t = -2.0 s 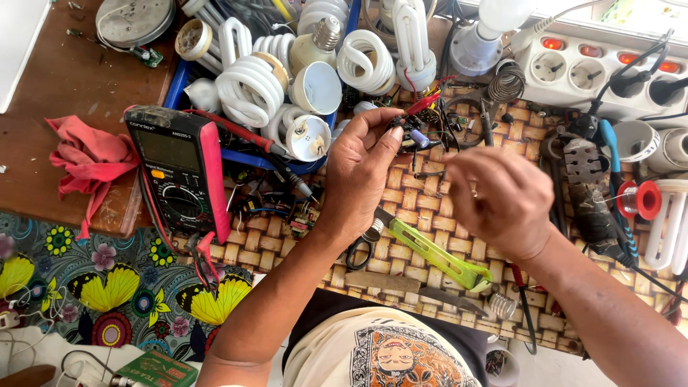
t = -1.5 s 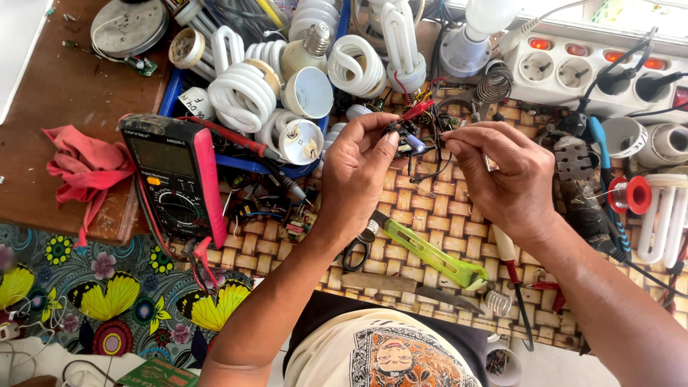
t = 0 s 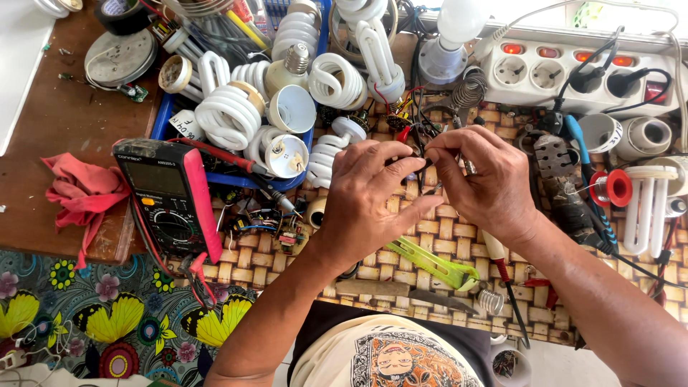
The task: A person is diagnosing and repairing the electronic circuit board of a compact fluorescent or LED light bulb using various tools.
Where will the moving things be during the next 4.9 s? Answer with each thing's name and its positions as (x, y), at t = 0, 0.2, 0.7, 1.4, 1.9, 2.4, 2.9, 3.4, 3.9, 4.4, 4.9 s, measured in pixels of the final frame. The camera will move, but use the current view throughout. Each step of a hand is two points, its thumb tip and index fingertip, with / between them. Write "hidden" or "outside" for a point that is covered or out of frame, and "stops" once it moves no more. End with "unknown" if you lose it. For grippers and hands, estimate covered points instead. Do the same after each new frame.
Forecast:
small round circuit board: hidden hidden (407, 172) (394, 183) (399, 187) (399, 185) (399, 184) (400, 185) (402, 185) (407, 181) (431, 179)
thin black test wire: (424, 154) (424, 155) (423, 154) (421, 150) (438, 136) (442, 133) (434, 131) stops
left hand: (431, 191)/(423, 163) (423, 175)/(420, 168) (412, 170)/(412, 161) (396, 186)/(395, 179) (400, 191)/(398, 183) (402, 188)/(398, 188) (399, 187)/(398, 184) (403, 188)/(400, 183) (405, 188)/(403, 185) (409, 185)/(407, 182) (437, 178)/(432, 177)
right hand: (432, 146)/(431, 148) (431, 147)/(433, 150) (433, 144)/(436, 151) (435, 154)/(431, 161) (448, 138)/(449, 139) (459, 132)/(459, 135) (521, 85)/(519, 95) (552, 71)/(552, 88) (602, 50)/(592, 78) (565, 84)/(570, 94) (548, 97)/(566, 103)

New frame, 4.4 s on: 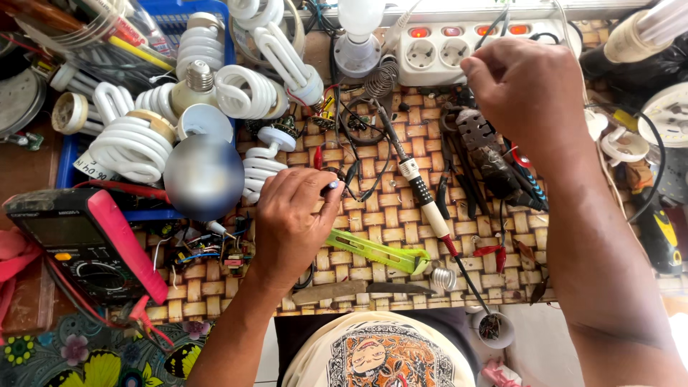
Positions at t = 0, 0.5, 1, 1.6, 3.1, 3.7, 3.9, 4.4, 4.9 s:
small round circuit board: (334, 181) (355, 175) (374, 168) (375, 167) (366, 147) (361, 147) (348, 155) (307, 164) (299, 165)
black power plug: (466, 96) hidden hidden (470, 70) (419, 53) stops
red alligator clip lead: (318, 157) (318, 157) (318, 157) (318, 157) (328, 109) (331, 110) (329, 131) (302, 139) (298, 135)
thin black test wire: (358, 123) (358, 123) (358, 123) (358, 123) (358, 123) (358, 123) (358, 123) (358, 123) (348, 140)
left hand: (338, 183)/(333, 182) (361, 173)/(355, 172) (378, 166)/(374, 167) (379, 166)/(376, 164) (377, 147)/(369, 139) (370, 148)/(363, 141) (359, 157)/(352, 149) (311, 163)/(307, 156) (299, 164)/(297, 152)
right hand: (466, 60)/(474, 68) (459, 73)/(476, 77) (466, 75)/(476, 74) (474, 46)/(472, 38) (429, 30)/(429, 36) (423, 43)/(423, 45) (430, 36)/(427, 65) (406, 158)/(410, 153) (355, 164)/(347, 162)

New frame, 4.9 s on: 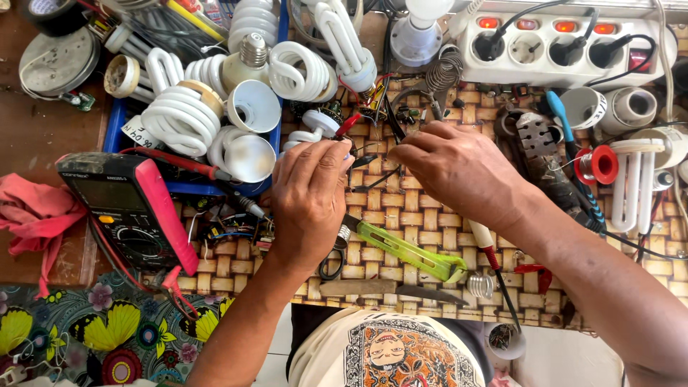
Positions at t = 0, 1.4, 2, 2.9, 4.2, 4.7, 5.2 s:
small round circuit board: (348, 157) (347, 156) (354, 160) (355, 160) (360, 154) (366, 150) (366, 151)
thin black test wire: (397, 134) (401, 154) (392, 147) (396, 141) (392, 152) (395, 147) (395, 147)
left hand: (347, 156)/(349, 143) (350, 155)/(345, 144) (355, 160)/(351, 151) (358, 161)/(354, 153) (362, 156)/(357, 151) (368, 156)/(363, 151) (370, 155)/(362, 148)
right hand: (402, 162)/(394, 158) (412, 159)/(410, 158) (412, 142)/(408, 143) (414, 140)/(411, 134) (412, 152)/(405, 148) (418, 154)/(401, 153) (408, 157)/(400, 157)

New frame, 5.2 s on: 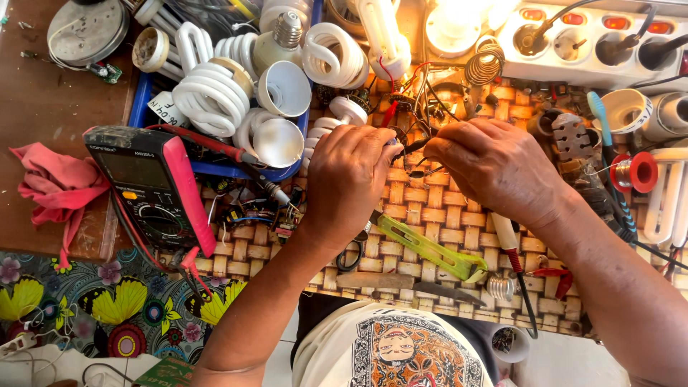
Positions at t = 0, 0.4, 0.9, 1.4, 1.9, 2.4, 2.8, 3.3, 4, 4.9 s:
small round circuit board: (394, 140) (392, 147) (390, 152) (391, 153) (393, 153) (392, 151) (392, 152) (379, 141) (392, 146) (437, 121)
red alligator clip lead: (389, 113) (389, 113) (389, 113) (389, 113) (389, 113) (389, 113) (389, 113) (377, 113) (387, 116) (422, 89)
thin black test wire: (428, 138) (434, 137) (439, 136) (439, 132) (436, 130) (437, 128) (440, 124) (431, 146) (429, 115) (429, 115)
left hand: (399, 145)/(392, 137) (394, 149)/(388, 143) (397, 160)/(389, 152) (404, 163)/(391, 156) (405, 166)/(394, 157) (401, 163)/(393, 157) (399, 164)/(391, 158) (381, 147)/(379, 135) (394, 145)/(391, 140) (439, 123)/(441, 109)
right hand: (437, 149)/(429, 149) (448, 137)/(448, 134) (444, 135)/(446, 132) (447, 131)/(446, 127) (446, 129)/(445, 128) (450, 125)/(452, 124) (453, 124)/(454, 123) (436, 146)/(439, 140) (523, 80)/(519, 81) (536, 28)/(545, 32)

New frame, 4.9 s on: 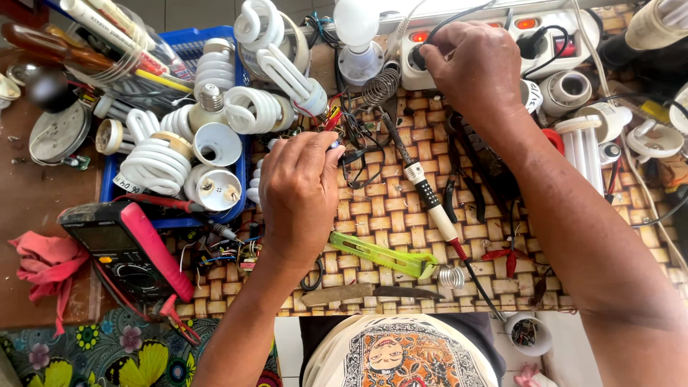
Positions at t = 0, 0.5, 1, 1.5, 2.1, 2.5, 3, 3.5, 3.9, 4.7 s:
small round circuit board: (335, 146) (331, 148) (297, 166) (301, 176) (291, 176) (290, 181) (292, 175) (300, 174) stops
black power plug: (421, 57) (421, 54) (436, 66) (431, 69) stops
red alligator clip lead: (332, 120) (300, 145) (300, 145) (300, 145) (300, 145) (300, 145) (293, 152) (285, 156) (290, 153) (288, 151)
black alligator clip lead: (358, 184) (358, 184) (358, 184) (358, 184) (358, 184) (358, 184) (346, 193) (357, 163) (357, 168) hidden
white-handled soldering iron: (427, 193) (427, 193) (427, 193) (423, 204) (425, 202) hidden hidden hidden hidden (400, 225)
left hand: (339, 147)/(335, 137) (335, 148)/(329, 137) (300, 164)/(294, 156) (307, 174)/(301, 167) (293, 175)/(289, 166) (297, 175)/(289, 167) (298, 175)/(288, 171) (301, 177)/(290, 172) (296, 174)/(285, 170) (295, 176)/(289, 168)
right hand: (424, 48)/(435, 49) (429, 43)/(440, 49) (471, 66)/(475, 76) (410, 196)/(434, 182) (416, 193)/(433, 185) (349, 185)/(342, 179) (334, 201)/(328, 192) (350, 164)/(347, 160) (350, 166)/(348, 165) (342, 217)/(335, 209)

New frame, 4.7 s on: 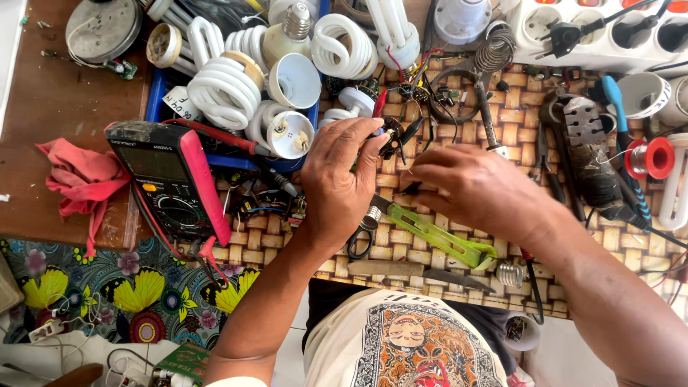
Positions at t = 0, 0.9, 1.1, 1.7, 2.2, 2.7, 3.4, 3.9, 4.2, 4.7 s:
small round circuit board: (388, 137) (392, 130) (395, 132) (397, 134) (397, 134) (397, 135) (394, 148) (398, 154) (409, 157) (406, 160)
red alligator clip lead: (380, 103) (388, 105) (391, 110) (391, 110) (391, 110) (391, 110) (384, 112) hidden hidden hidden
left hand: (385, 134)/(380, 123) (398, 147)/(399, 133) (402, 152)/(403, 136) (402, 157)/(408, 141) (407, 157)/(407, 142) (408, 157)/(408, 143) (390, 141)/(387, 129) (393, 137)/(391, 126) (402, 138)/(408, 130) (418, 149)/(404, 148)
right hand: (414, 190)/(407, 179) (449, 127)/(446, 119) (452, 126)/(445, 120) (464, 123)/(446, 119) (458, 122)/(446, 121) (462, 125)/(446, 122) (440, 127)/(447, 124) (414, 152)/(420, 146) (415, 139)/(424, 139) (426, 139)/(414, 133)

